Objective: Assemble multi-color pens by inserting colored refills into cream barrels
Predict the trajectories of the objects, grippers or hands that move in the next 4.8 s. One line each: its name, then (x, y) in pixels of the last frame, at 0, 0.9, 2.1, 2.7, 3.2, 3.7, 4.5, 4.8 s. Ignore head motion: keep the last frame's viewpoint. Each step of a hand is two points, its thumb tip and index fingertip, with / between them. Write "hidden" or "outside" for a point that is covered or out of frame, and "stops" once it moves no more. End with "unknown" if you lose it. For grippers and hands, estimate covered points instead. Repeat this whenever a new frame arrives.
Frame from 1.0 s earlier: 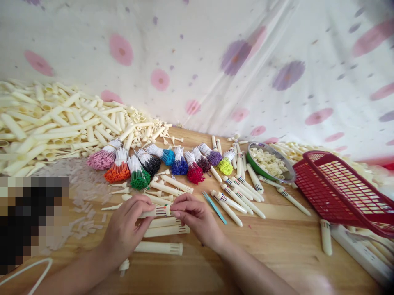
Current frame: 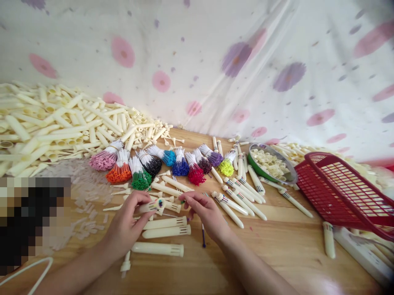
cream pen barrel with colored refills: (148, 207) (135, 198) (146, 207) (147, 214) (152, 213) (151, 220) stops
left hand: (152, 207)/(150, 206) (142, 198)/(142, 194) (143, 208)/(153, 202) (155, 215)/(156, 212) (161, 214)/(157, 221) (161, 222)/(171, 220) (161, 223)/(163, 221) (158, 219)/(160, 219)
right hand: (185, 197)/(180, 202) (186, 193)/(189, 203) (164, 215)/(161, 208) (165, 199)/(174, 216) (167, 192)/(180, 209) (170, 204)/(166, 205) (166, 213)/(178, 219) (165, 205)/(174, 219)

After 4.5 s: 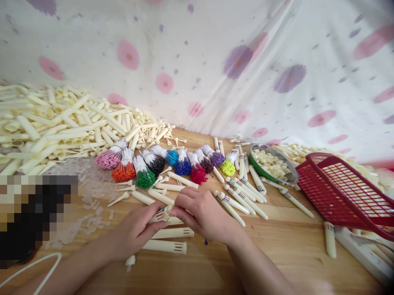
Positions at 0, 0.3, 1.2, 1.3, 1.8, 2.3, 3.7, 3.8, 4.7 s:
cream pen barrel with colored refills: (157, 217) (156, 214) (164, 194) (165, 195) (168, 203) (167, 206) (168, 210) (168, 213) (170, 218)
cream pen cap with stem: (169, 210) (169, 209) (180, 188) (182, 188) (177, 182) (177, 183) (180, 182) (182, 186) (185, 190)
left hand: (165, 220)/(167, 218) (163, 216)/(164, 215) (154, 200)/(155, 199) (156, 201)/(156, 201) (170, 213)/(167, 215) (172, 213)/(171, 203) (166, 213)/(170, 225) (168, 212)/(170, 227) (169, 214)/(173, 228)
right hand: (171, 209)/(181, 216) (169, 202)/(178, 215) (180, 177)/(185, 194) (180, 176)/(185, 194) (181, 181)/(162, 186) (171, 193)/(159, 189) (184, 190)/(163, 186) (193, 180)/(164, 185) (188, 177)/(174, 190)

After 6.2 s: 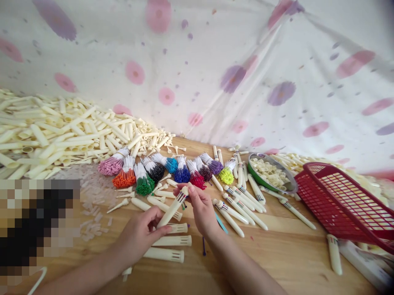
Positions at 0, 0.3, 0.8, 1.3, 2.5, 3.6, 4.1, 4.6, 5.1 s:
cream pen barrel with colored refills: (172, 209) (236, 198) hidden hidden hidden hidden hidden hidden hidden
cream slotted pen barrel: (163, 206) (163, 206) (166, 212) (158, 209) (107, 213) (129, 194) (137, 198) stops
pink-tipped refill: hidden hidden hidden hidden hidden (154, 191) (146, 207) (144, 205) (145, 204)
left hand: (171, 226)/(162, 229) (170, 219)/(175, 209) (166, 217)/(175, 211) (165, 209)/(168, 205) (138, 193)/(139, 196) (138, 204)/(136, 199) (140, 207)/(136, 205) stops
right hand: (188, 186)/(175, 190) (218, 173)/(217, 179) (213, 180)/(214, 179) (168, 172)/(172, 180) (112, 176)/(109, 178) (176, 194)/(174, 193) (158, 218)/(148, 218) (153, 220)/(145, 218) (154, 221)/(144, 217)

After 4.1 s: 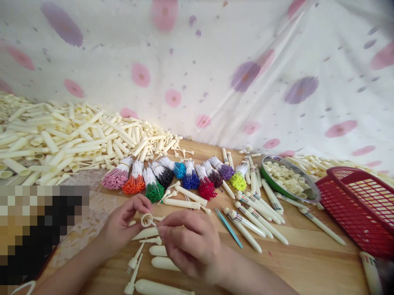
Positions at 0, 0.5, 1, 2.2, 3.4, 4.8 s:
cream slotted pen barrel: (145, 219) (147, 218) (146, 217) (142, 234) (151, 223) (119, 206)
pink-tipped refill: (155, 225) (153, 221) (154, 221) (162, 204) (165, 208) hidden
left hand: (148, 218)/(144, 216) (148, 218)/(145, 216) (150, 218)/(144, 216) (153, 225)/(165, 207) (156, 228)/(165, 206) (123, 182)/(125, 182)
right hand: (169, 239)/(158, 239) (163, 239)/(154, 238) (164, 241)/(153, 238) (161, 203)/(170, 210) (167, 213)/(165, 214) (133, 185)/(136, 181)

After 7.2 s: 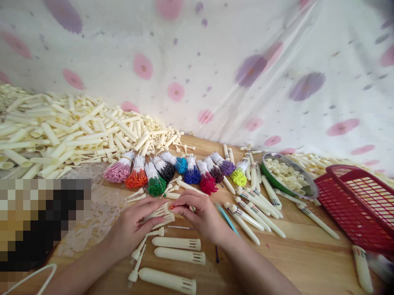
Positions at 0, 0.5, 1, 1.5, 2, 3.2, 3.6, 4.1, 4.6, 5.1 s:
cream slotted pen barrel: (156, 211) (155, 209) (156, 212) (155, 206) (150, 199) (152, 212) (151, 210) (151, 210) (159, 216) (162, 219)
blue tweezers: (228, 220) (228, 220) (228, 220) (228, 220) (228, 220) (176, 214) (175, 215) (174, 214) (179, 213) (181, 213)
left hand: (163, 216)/(169, 203) (160, 212)/(167, 198) (161, 214)/(168, 202) (161, 210)/(164, 197) (156, 203)/(156, 192) (158, 213)/(154, 210) (159, 213)/(158, 208) (159, 214)/(160, 207) (161, 221)/(170, 206) (162, 225)/(172, 208)
right hand: (171, 209)/(167, 208) (172, 204)/(164, 205) (172, 212)/(164, 211) (201, 189)/(203, 197) (224, 195)/(227, 203) (183, 219)/(174, 210) (179, 216)/(178, 218) (179, 215)/(177, 218) (184, 213)/(182, 214) (184, 214)/(183, 217)

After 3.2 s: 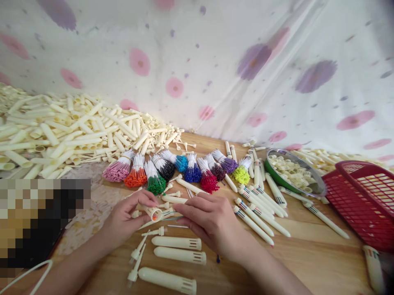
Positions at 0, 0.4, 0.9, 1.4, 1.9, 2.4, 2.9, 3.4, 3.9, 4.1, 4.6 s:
cream slotted pen barrel: (150, 212) (150, 210) (150, 210) (158, 216) (161, 219) (155, 210) (154, 218) (158, 218) (159, 217) (154, 207) (130, 193)
left hand: (156, 213)/(153, 210) (157, 213)/(156, 208) (158, 214)/(159, 207) (159, 221)/(169, 206) (161, 225)/(171, 208) (158, 215)/(162, 202) (159, 224)/(160, 214) (159, 224)/(167, 212) (159, 225)/(166, 213) (158, 212)/(159, 200) (138, 184)/(135, 175)
right hand: (181, 220)/(172, 211) (177, 217)/(176, 219) (177, 215)/(176, 218) (182, 213)/(180, 214) (182, 215)/(181, 218) (188, 204)/(188, 205) (186, 219)/(182, 223) (183, 217)/(181, 222) (184, 217)/(182, 223) (187, 208)/(189, 209) (186, 214)/(189, 208)

